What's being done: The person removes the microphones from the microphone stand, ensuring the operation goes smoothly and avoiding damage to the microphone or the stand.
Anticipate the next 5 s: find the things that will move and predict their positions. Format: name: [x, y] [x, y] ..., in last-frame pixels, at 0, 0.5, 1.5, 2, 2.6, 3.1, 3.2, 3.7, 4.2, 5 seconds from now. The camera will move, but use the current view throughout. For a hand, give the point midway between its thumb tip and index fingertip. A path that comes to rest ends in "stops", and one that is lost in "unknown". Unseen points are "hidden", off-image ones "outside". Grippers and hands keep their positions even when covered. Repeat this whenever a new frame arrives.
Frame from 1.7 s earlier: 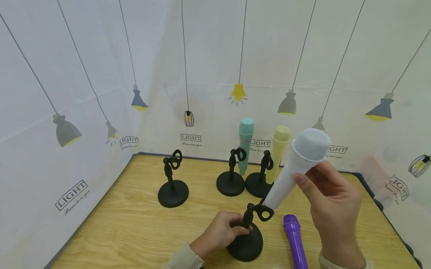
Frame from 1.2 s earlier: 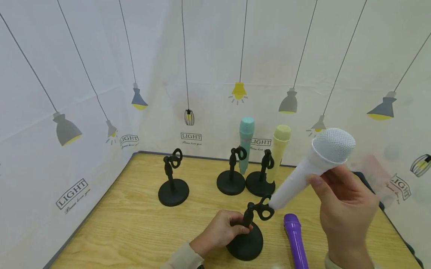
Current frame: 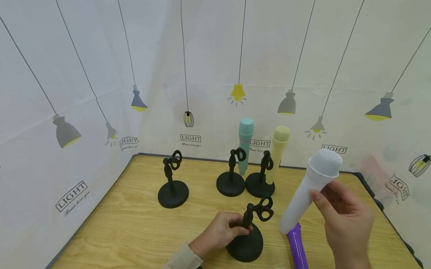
white microphone: [310, 190] [309, 204] [319, 228] [320, 235] [314, 240] [310, 243] stops
black microphone stand: [246, 233] [247, 233] [246, 234] [246, 233] [246, 234] [246, 233] [246, 233] [247, 234] [240, 227] [226, 213]
left hand: [250, 224] [250, 224] [250, 224] [250, 224] [250, 224] [250, 224] [250, 224] [250, 224] [244, 220] [230, 204]
right hand: [312, 182] [308, 190] [312, 207] [313, 218] [307, 227] [304, 232] [303, 232] [313, 226] [292, 214] [250, 202]

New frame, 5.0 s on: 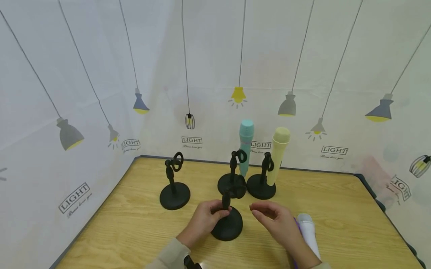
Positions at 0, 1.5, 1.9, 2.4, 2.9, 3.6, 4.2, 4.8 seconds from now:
black microphone stand: [227, 214] [201, 188] [198, 186] stops
left hand: [231, 206] [205, 182] [202, 180] [201, 181] [196, 186] [217, 191] [227, 184] [230, 175]
right hand: [251, 203] [229, 198] [229, 198] [235, 196] [240, 198] [246, 194] [250, 182] [250, 171]

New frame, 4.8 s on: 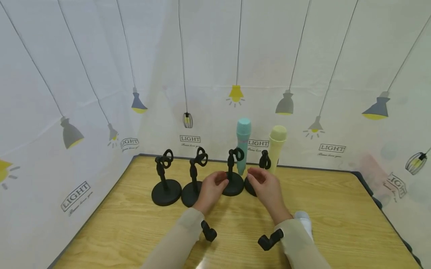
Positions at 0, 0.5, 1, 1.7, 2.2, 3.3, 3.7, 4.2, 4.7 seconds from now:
teal microphone: [243, 146] [243, 146] [243, 148] [245, 156] [246, 166] [252, 190] stops
black microphone stand: [230, 174] [231, 174] [231, 176] [232, 186] [232, 198] [234, 223] stops
left hand: [228, 174] [229, 169] [230, 171] [230, 180] [231, 190] [234, 212] stops
right hand: [247, 170] [245, 165] [244, 165] [246, 174] [246, 183] [254, 198] [260, 188] [251, 185] [250, 184]

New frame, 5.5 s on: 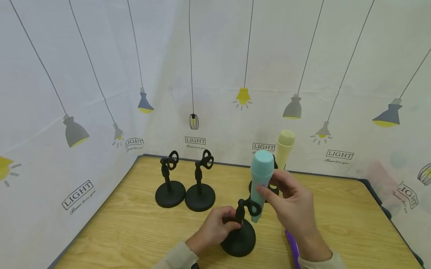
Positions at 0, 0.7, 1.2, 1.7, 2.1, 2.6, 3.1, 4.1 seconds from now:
teal microphone: [260, 185] [268, 165] [283, 166] [287, 191] [290, 206] [305, 224] [325, 236] hidden
right hand: [260, 178] [267, 160] [282, 159] [281, 176] [284, 185] [297, 199] [318, 214] unknown

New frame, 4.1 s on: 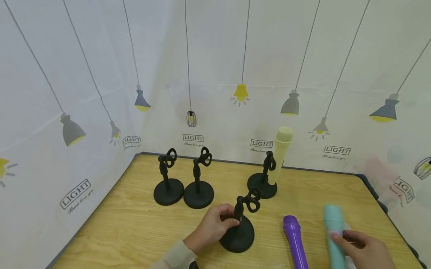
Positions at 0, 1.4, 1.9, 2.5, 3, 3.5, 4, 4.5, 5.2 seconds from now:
teal microphone: hidden [314, 242] [325, 242] stops
black microphone stand: [238, 224] [238, 225] [238, 225] [238, 225] [228, 223] [211, 218] [191, 216] [169, 212] [155, 212]
left hand: [240, 215] [240, 215] [241, 215] [240, 214] [230, 213] [214, 210] [194, 207] [173, 204] [158, 202]

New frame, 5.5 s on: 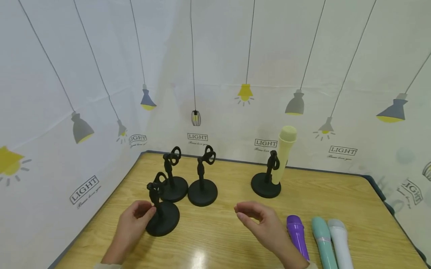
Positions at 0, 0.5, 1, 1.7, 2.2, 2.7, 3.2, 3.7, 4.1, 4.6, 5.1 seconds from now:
pale yellow microphone: [284, 154] [284, 154] [284, 154] [284, 154] [284, 154] [284, 154] [283, 155] [283, 161] [280, 171] [275, 185] [276, 199]
black microphone stand: [268, 176] [268, 176] [268, 176] [268, 176] [268, 176] [268, 176] [269, 177] [265, 184] [260, 195] [253, 214] [252, 230]
left hand: [158, 202] [176, 218] [208, 209] [243, 193] [251, 183] [254, 180] [253, 180] [250, 183] [252, 189] [254, 205] [254, 220]
right hand: [236, 206] [243, 203] [259, 194] [274, 181] [282, 169] [279, 161] [276, 159] [275, 166] [272, 176] [267, 193] [267, 205]

